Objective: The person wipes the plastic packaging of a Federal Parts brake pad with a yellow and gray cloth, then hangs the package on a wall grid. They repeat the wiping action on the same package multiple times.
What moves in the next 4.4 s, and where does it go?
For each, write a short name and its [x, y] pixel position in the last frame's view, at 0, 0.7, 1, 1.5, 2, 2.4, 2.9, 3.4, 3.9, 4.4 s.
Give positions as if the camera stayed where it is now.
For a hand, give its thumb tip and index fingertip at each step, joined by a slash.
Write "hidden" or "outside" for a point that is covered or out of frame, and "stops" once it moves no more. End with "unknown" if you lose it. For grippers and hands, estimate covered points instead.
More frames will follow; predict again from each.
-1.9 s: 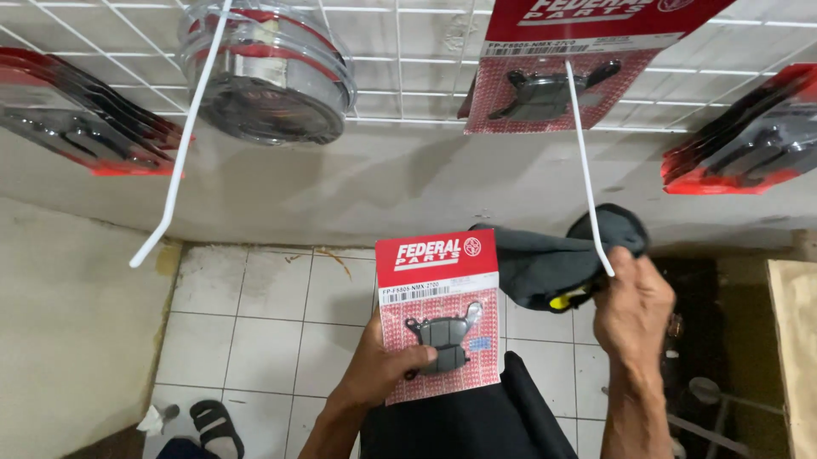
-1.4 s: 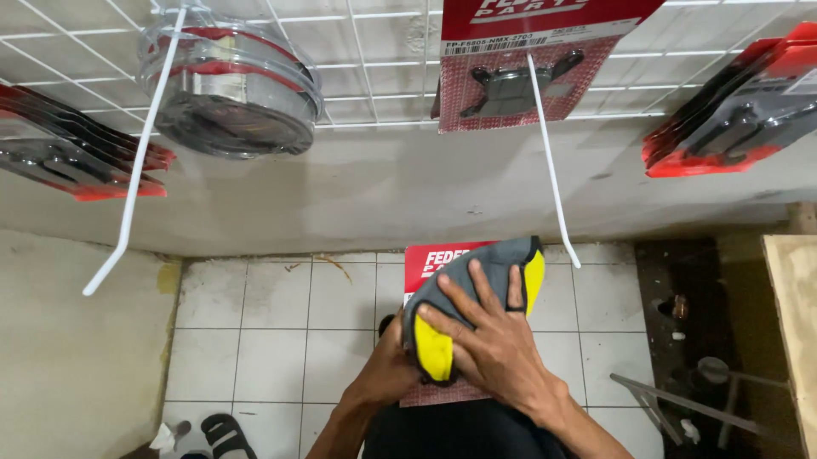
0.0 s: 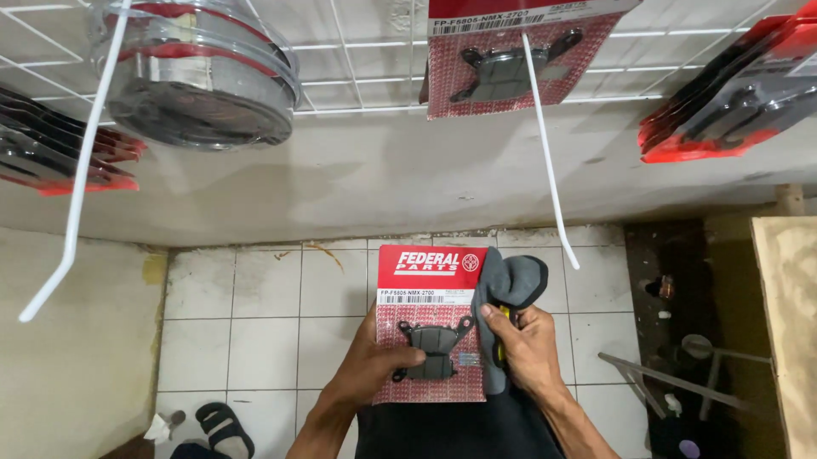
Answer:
red Federal Parts brake pad package: [430, 324] [434, 317] [445, 308] [443, 326] [450, 333] [451, 345] [440, 333] [434, 330] [441, 338] [451, 345]
yellow and gray cloth: [507, 306] [541, 264] [460, 312] [499, 276] [480, 290] [471, 294] [508, 285] [488, 331] [481, 293] [473, 284]
left hand: [416, 359]/[415, 306] [428, 355]/[418, 299] [436, 355]/[422, 298] [431, 365]/[424, 305] [439, 374]/[432, 323] [446, 379]/[448, 345] [431, 376]/[420, 314] [419, 375]/[411, 312] [432, 378]/[426, 327] [437, 382]/[436, 323]
right hand: [489, 312]/[485, 310] [525, 257]/[547, 230] [440, 313]/[418, 281] [467, 279]/[458, 261] [446, 289]/[431, 280] [443, 288]/[428, 269] [479, 289]/[461, 260] [460, 345]/[439, 326] [452, 301]/[428, 280] [438, 283]/[422, 256]

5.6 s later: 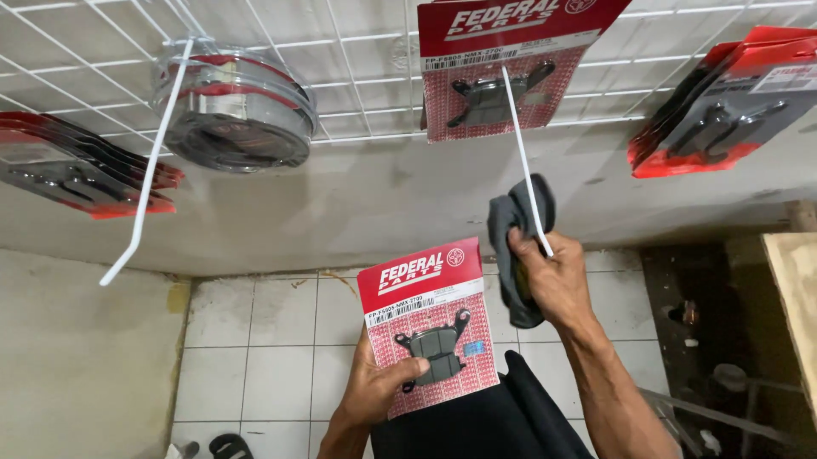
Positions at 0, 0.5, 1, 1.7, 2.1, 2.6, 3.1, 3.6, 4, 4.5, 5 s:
red Federal Parts brake pad package: [429, 328] [449, 342] [453, 353] [438, 347] [455, 334] [447, 340] [454, 341] [437, 345] [432, 338] [444, 344] [444, 350]
yellow and gray cloth: [521, 249] [514, 269] [529, 230] [541, 277] [505, 318] [511, 302] [493, 290] [518, 275] [506, 295] [492, 303] [481, 296]
left hand: [422, 367]/[409, 313] [437, 378]/[428, 323] [438, 389]/[439, 335] [422, 383]/[416, 315] [442, 372]/[435, 305] [439, 377]/[432, 316] [438, 380]/[431, 324] [428, 381]/[416, 322] [426, 376]/[411, 312] [431, 383]/[424, 319] [432, 389]/[420, 319]
right hand: [508, 244]/[501, 240] [493, 274]/[497, 281] [509, 252]/[505, 244] [537, 296]/[530, 283] [474, 334]/[451, 313] [478, 319]/[457, 301] [457, 302]/[436, 287] [487, 282]/[479, 257] [473, 316]/[452, 295] [460, 333]/[432, 303] [432, 315]/[409, 284]

